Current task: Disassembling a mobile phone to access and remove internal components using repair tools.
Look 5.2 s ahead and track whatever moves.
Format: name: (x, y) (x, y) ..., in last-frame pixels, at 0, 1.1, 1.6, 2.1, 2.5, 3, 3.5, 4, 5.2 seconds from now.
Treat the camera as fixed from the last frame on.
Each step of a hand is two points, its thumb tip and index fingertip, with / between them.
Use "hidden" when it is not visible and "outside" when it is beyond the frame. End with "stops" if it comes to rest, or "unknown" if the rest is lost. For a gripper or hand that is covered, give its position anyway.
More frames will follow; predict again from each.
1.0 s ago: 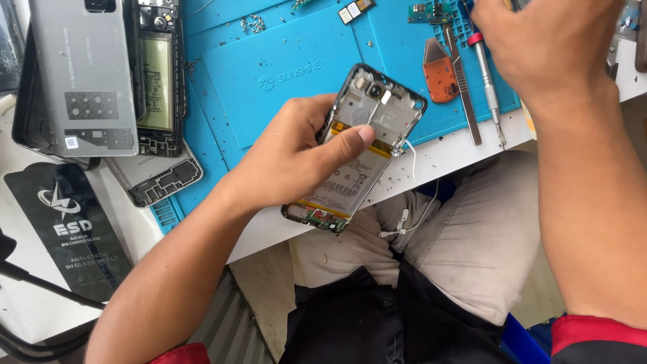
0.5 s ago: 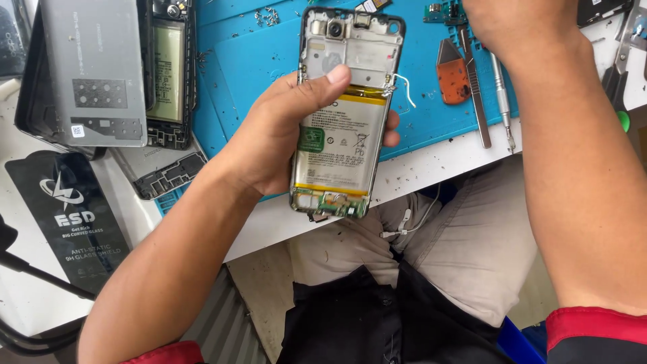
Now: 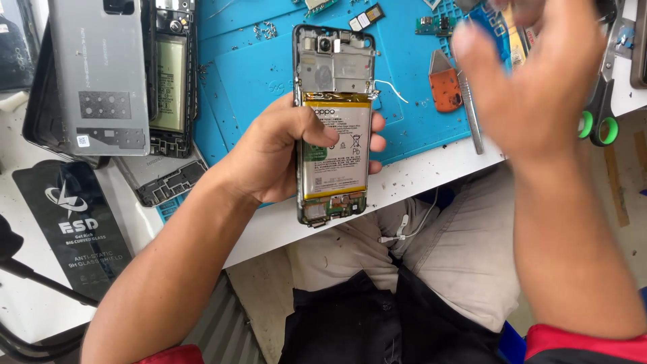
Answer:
opened phone with exposed battery: (334, 125) (331, 99) (342, 106) (347, 118) (344, 128) (350, 129) (354, 125) (355, 118) (349, 104)
white cable with connectors: (406, 227) (406, 227) (433, 233) (521, 225) (573, 219) hidden hidden hidden hidden
left hand: (328, 137)/(370, 93) (360, 143)/(358, 62) (370, 144)/(366, 71) (370, 151)/(369, 78) (369, 155)/(367, 116) (376, 150)/(379, 96) (383, 151)/(382, 81) (385, 151)/(382, 74) (376, 148)/(368, 66)
right hand: (458, 54)/(479, 22) (376, 258)/(376, 224) (406, 252)/(410, 237) (524, 244)/(517, 248) (578, 236)/(602, 237) (371, 239)/(354, 210) (401, 190)/(404, 166) (440, 186)/(433, 182) (547, 97)/(558, 80)

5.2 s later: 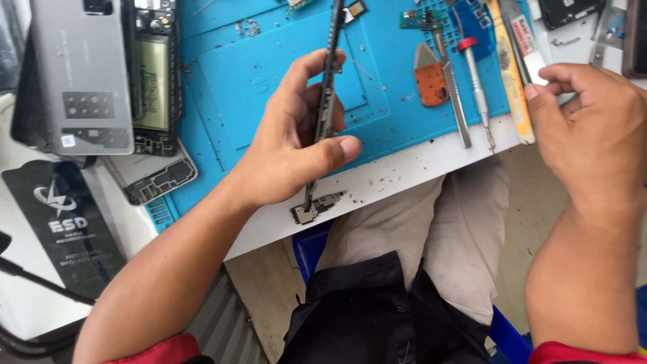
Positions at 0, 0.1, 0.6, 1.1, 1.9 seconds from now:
metal tweezers: (517, 45) (514, 51) (530, 57) (572, 85) (458, 180)
left hand: (353, 142)/(346, 60) (352, 144)/(342, 62) (355, 148)/(346, 78) (356, 149)/(347, 80) (354, 148)/(347, 64)
right hand: (534, 90)/(545, 73) (535, 91)/(538, 75) (562, 103)/(558, 99) (603, 130)/(592, 129) (437, 198)/(465, 168)

